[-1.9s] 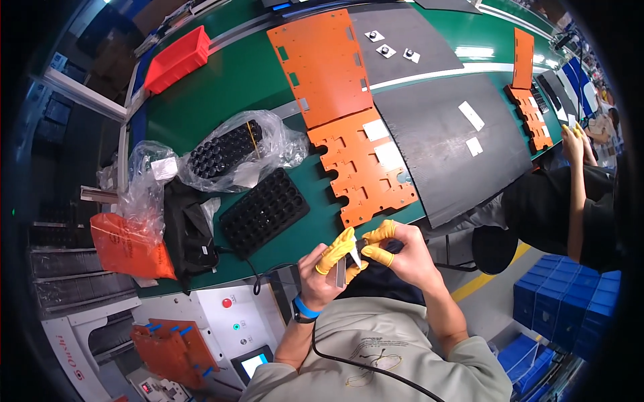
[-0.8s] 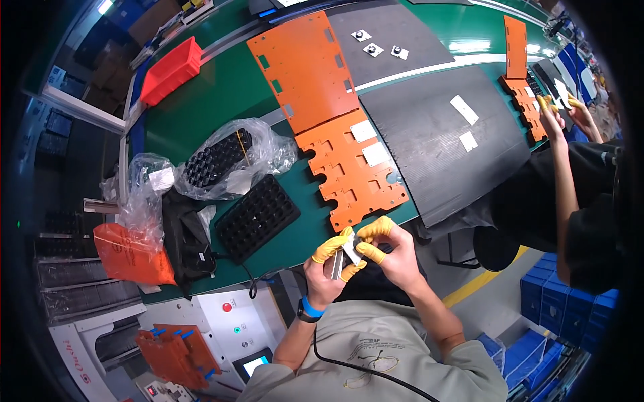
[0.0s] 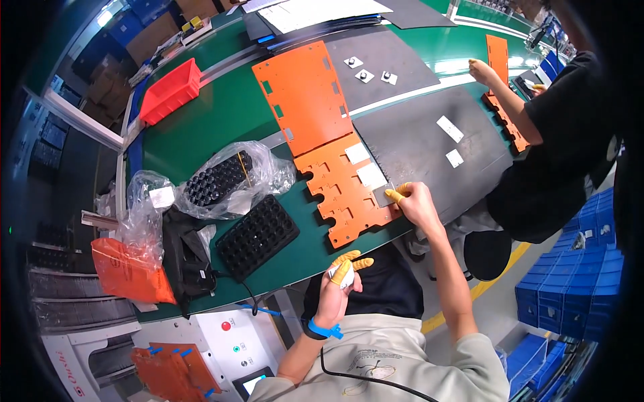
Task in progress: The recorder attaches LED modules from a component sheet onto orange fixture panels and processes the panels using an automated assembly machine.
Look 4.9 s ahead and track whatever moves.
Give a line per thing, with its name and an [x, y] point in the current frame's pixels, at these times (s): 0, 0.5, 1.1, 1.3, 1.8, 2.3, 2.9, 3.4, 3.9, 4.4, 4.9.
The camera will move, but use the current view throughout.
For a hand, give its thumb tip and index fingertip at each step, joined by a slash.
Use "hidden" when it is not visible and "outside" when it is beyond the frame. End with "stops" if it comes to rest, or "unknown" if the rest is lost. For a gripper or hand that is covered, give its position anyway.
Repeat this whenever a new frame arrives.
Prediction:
white square LED board: [342, 274] [322, 271] [286, 294] [283, 294] [295, 294] [298, 302] [283, 287] [278, 278] [291, 271] [296, 271] [328, 254]
white square LED board: hidden hidden hidden hidden hidden hidden [265, 293] [266, 299] [290, 301] [284, 286] [300, 269]
small black round lens: hidden hidden hidden hidden hidden hidden [250, 242] [288, 274] [302, 267] [305, 268] [325, 249]
left hand: [344, 263]/[356, 254] [308, 260]/[331, 245] [270, 289]/[289, 271] [262, 287]/[291, 273] [279, 293]/[299, 271] [279, 302]/[303, 282] [272, 298]/[275, 267] [301, 289]/[263, 269] [311, 275]/[285, 271] [313, 276]/[286, 259] [325, 263]/[312, 245]
right hand: [390, 191]/[395, 196] [385, 194]/[397, 197] [298, 216]/[305, 202] [287, 225]/[290, 209] [264, 210]/[266, 201] [218, 196]/[225, 189] [254, 251]/[254, 239] [298, 279]/[286, 264] [309, 274]/[308, 262] [310, 280]/[305, 258] [332, 259]/[327, 242]

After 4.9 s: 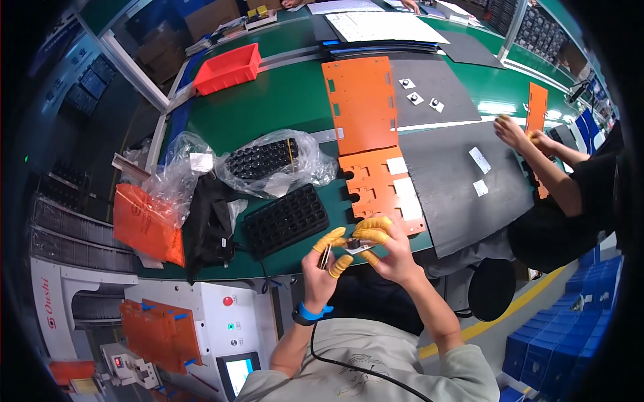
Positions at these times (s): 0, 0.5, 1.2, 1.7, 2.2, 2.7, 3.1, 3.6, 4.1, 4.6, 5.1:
white square LED board: [357, 246] [370, 238] [346, 176] [352, 174] stops
white square LED board: [325, 256] hidden hidden hidden hidden [284, 286] [278, 287] [278, 252] [298, 244] [309, 242] [322, 240]
white square LED board: hidden hidden hidden hidden hidden hidden hidden [277, 261] [288, 268] [304, 261] [310, 256]
small black round lens: [354, 242] [371, 235] hidden hidden hidden hidden hidden hidden hidden hidden hidden
small black round lens: hidden hidden hidden hidden hidden hidden hidden [283, 239] [310, 244] [318, 241] [329, 239]
left hand: [350, 255]/[342, 237] [370, 243]/[365, 228] [340, 173]/[332, 177] [349, 172]/[339, 180] [325, 200]/[327, 196] [269, 273]/[302, 267] [260, 277]/[296, 262] [259, 254]/[283, 230] [316, 256]/[287, 231] [319, 253]/[300, 234] [335, 249]/[314, 225]
right hand: [358, 252]/[360, 234] [378, 244]/[376, 228] [391, 252]/[393, 234] [390, 253]/[392, 238] [358, 238]/[355, 223] [262, 167]/[266, 158] [257, 161]/[267, 154] [289, 244]/[290, 229] [316, 248]/[318, 237] [324, 245]/[328, 240] [332, 240]/[340, 240]

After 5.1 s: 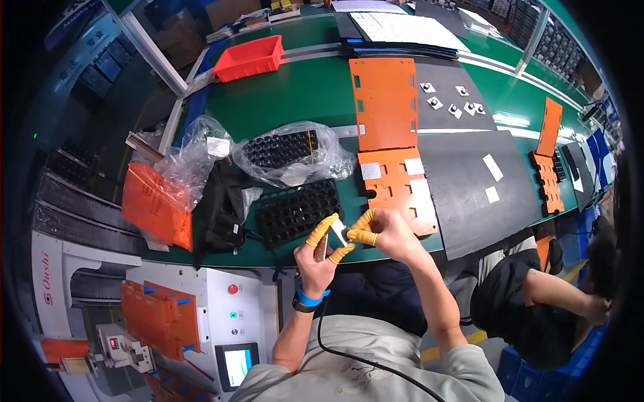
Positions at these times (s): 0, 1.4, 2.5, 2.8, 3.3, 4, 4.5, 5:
white square LED board: [339, 232] [368, 194] [375, 192] stops
white square LED board: [325, 248] hidden [306, 226] [281, 252] [290, 245] [297, 218] [312, 225] [320, 227]
small black round lens: hidden hidden hidden hidden hidden [312, 211] [319, 223] [326, 226]
left hand: [350, 243]/[331, 217] [360, 195]/[355, 198] [305, 221]/[312, 212] [272, 249]/[283, 230] [288, 249]/[289, 221] [302, 235]/[290, 199] [327, 231]/[301, 208] [335, 234]/[310, 211]
right hand: [349, 234]/[355, 234] [396, 232]/[399, 215] [305, 169]/[306, 156] [279, 148]/[286, 141] [279, 145]/[287, 135] [318, 217]/[322, 206] [326, 226]/[326, 217] [332, 232]/[334, 220]

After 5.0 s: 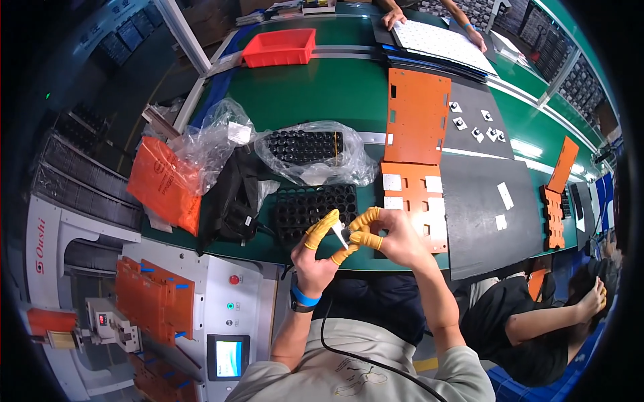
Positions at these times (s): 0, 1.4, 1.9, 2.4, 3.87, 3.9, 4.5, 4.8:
orange hinged fixture: [411, 166] [411, 166] [411, 166] [411, 166] [420, 205] [419, 204] [422, 198] [421, 196]
white square LED board: [340, 233] [392, 248] [387, 233] [388, 230] hidden hidden hidden hidden
small black round lens: [346, 233] [391, 245] hidden hidden hidden hidden hidden hidden
left hand: [353, 242]/[333, 216] [389, 251]/[385, 238] [382, 232]/[377, 233] [384, 230]/[376, 233] [392, 250]/[384, 239] [392, 249]/[383, 238] [409, 251]/[394, 239] [408, 270]/[404, 245]
right hand: [352, 239]/[354, 228] [396, 253]/[395, 238] [425, 254]/[428, 239] [427, 264]/[430, 251] [445, 240]/[446, 223] [443, 243]/[446, 227] [462, 223]/[451, 212] [466, 232]/[457, 222]

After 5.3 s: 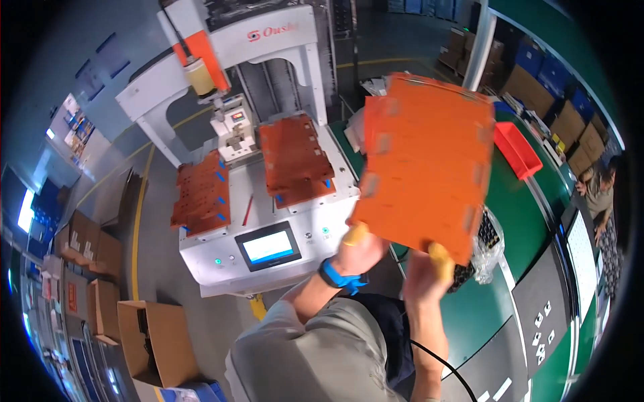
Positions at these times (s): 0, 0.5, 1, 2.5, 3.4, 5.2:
orange hinged fixture: [428, 166] [186, 202] [197, 190] [199, 185] stops
left hand: [355, 223]/[381, 189] [165, 250]/[164, 228] [167, 208]/[168, 200] [179, 183]/[187, 188] [235, 256]/[218, 261] [256, 242]/[239, 239]
right hand: [440, 250]/[446, 218] [309, 262]/[297, 243] [395, 232]/[384, 227] [417, 271]/[405, 265] [425, 283]/[414, 276] [409, 305]/[400, 296]

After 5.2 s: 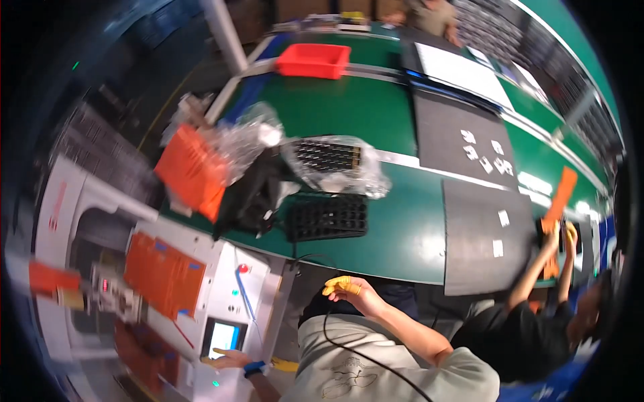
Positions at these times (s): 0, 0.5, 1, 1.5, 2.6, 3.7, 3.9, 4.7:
large black mat: [487, 236] [487, 236] [487, 236] [487, 236] [480, 237] [460, 205] [442, 202] [302, 54]
white square plate: [504, 218] [504, 218] [502, 219] [431, 211] hidden hidden hidden [410, 210]
left hand: [214, 350]/[204, 361] [405, 272]/[412, 254] [438, 283]/[450, 253] [418, 225]/[409, 203] [423, 231]/[419, 206] [369, 232]/[396, 224] [375, 260]/[389, 247] [305, 76]/[308, 74]
right hand: [341, 282]/[327, 283] [433, 275]/[435, 267] [488, 224]/[507, 220] [419, 224]/[437, 209] [468, 284]/[459, 293] [447, 305]/[450, 292] [447, 302]/[451, 288] [445, 244]/[433, 248]

